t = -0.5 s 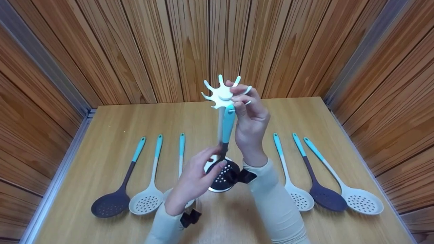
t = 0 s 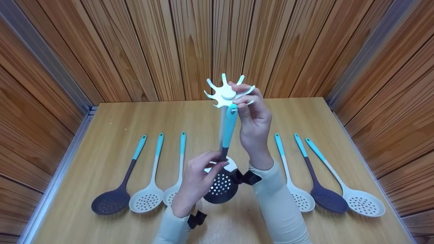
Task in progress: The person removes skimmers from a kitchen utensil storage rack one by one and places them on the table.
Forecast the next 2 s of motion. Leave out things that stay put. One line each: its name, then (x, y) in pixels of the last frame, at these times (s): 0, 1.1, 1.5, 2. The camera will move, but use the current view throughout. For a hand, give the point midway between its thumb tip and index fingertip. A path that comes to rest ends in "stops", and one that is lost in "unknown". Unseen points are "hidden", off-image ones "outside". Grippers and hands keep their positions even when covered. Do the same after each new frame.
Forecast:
black skimmer with turquoise handle: (224, 155) (219, 157) (191, 153) (143, 155)
left hand: (231, 160) (225, 162) (198, 157) (148, 156)

